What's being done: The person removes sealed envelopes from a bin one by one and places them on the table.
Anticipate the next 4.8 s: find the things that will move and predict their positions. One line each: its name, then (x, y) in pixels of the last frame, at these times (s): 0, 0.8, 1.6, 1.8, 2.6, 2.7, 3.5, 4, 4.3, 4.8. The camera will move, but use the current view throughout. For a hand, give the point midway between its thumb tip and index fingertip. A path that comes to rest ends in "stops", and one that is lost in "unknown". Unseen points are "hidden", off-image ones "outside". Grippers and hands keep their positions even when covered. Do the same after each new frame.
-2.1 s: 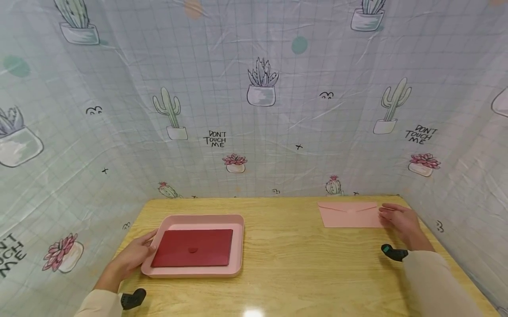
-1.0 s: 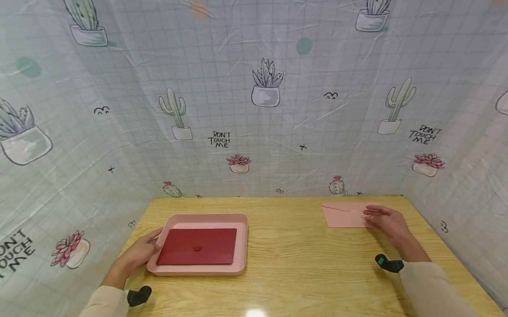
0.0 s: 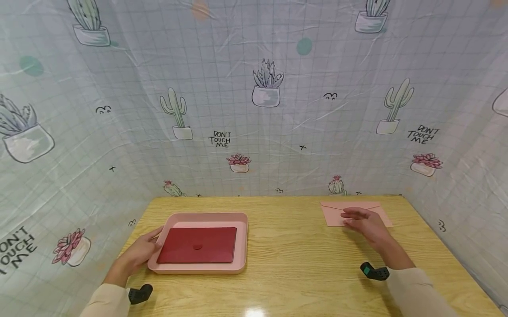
right hand: (343, 216) (325, 218) (310, 223) (305, 223) (284, 226) (281, 227) (259, 235) (245, 237) (238, 236) (230, 237)

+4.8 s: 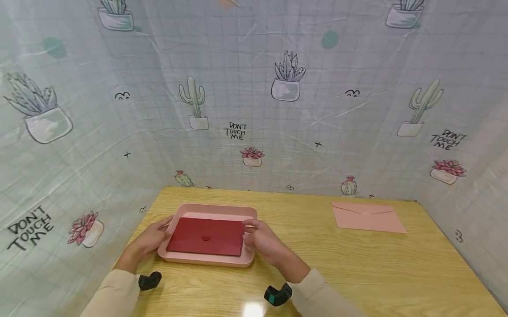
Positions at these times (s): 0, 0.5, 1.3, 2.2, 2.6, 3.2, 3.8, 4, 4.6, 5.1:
dark red envelope: (206, 237) (207, 236) (205, 237) (204, 233) (204, 233) (205, 233) (209, 231) (211, 230) (215, 224) (219, 223)
right hand: (240, 233) (237, 230) (236, 232) (230, 228) (227, 227) (229, 227) (233, 226) (236, 225) (241, 221) (246, 221)

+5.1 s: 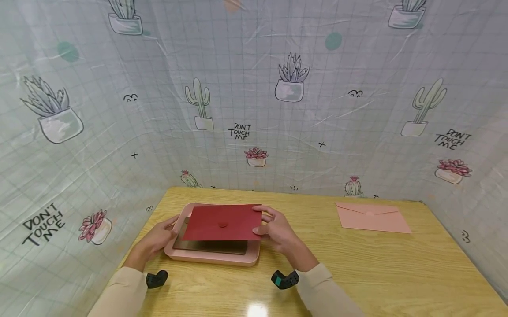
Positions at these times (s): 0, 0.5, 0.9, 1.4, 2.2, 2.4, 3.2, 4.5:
dark red envelope: (224, 223) (230, 220) (234, 218) (241, 217) (250, 214) (254, 212) (261, 211) (277, 206)
right hand: (251, 220) (257, 217) (262, 215) (268, 213) (278, 210) (282, 209) (289, 208) (304, 203)

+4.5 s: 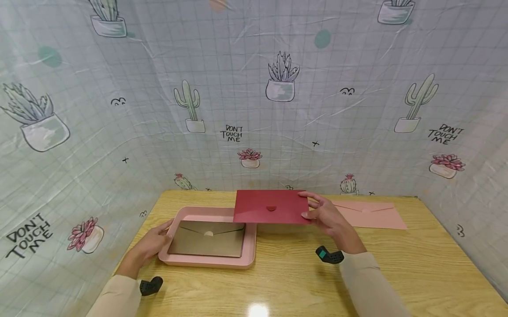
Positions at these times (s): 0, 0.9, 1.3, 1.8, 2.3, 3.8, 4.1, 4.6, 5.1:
dark red envelope: (271, 207) (282, 205) (287, 203) (295, 203) (298, 204) (295, 212) stops
right hand: (298, 204) (310, 201) (314, 200) (320, 200) (323, 201) (318, 208) stops

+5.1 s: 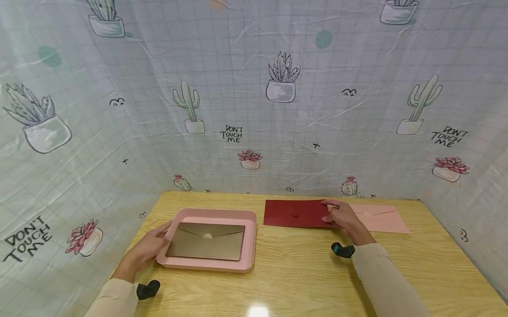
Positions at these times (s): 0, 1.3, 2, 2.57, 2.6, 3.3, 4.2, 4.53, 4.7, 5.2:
right hand: (321, 210) (324, 212) (330, 209) (310, 204) (308, 205) (287, 214) (260, 222) (252, 225) (248, 224) (240, 225)

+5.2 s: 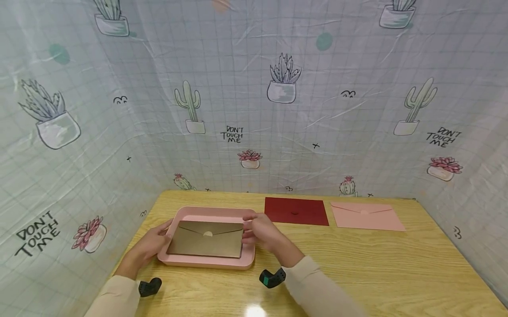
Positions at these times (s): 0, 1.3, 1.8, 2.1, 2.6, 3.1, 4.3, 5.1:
gold envelope: (206, 239) (206, 237) (206, 235) (206, 235) (206, 234) (214, 232) (240, 226) (260, 228)
right hand: (241, 223) (243, 216) (236, 222) (231, 228) (233, 228) (242, 225) (270, 221) (290, 221)

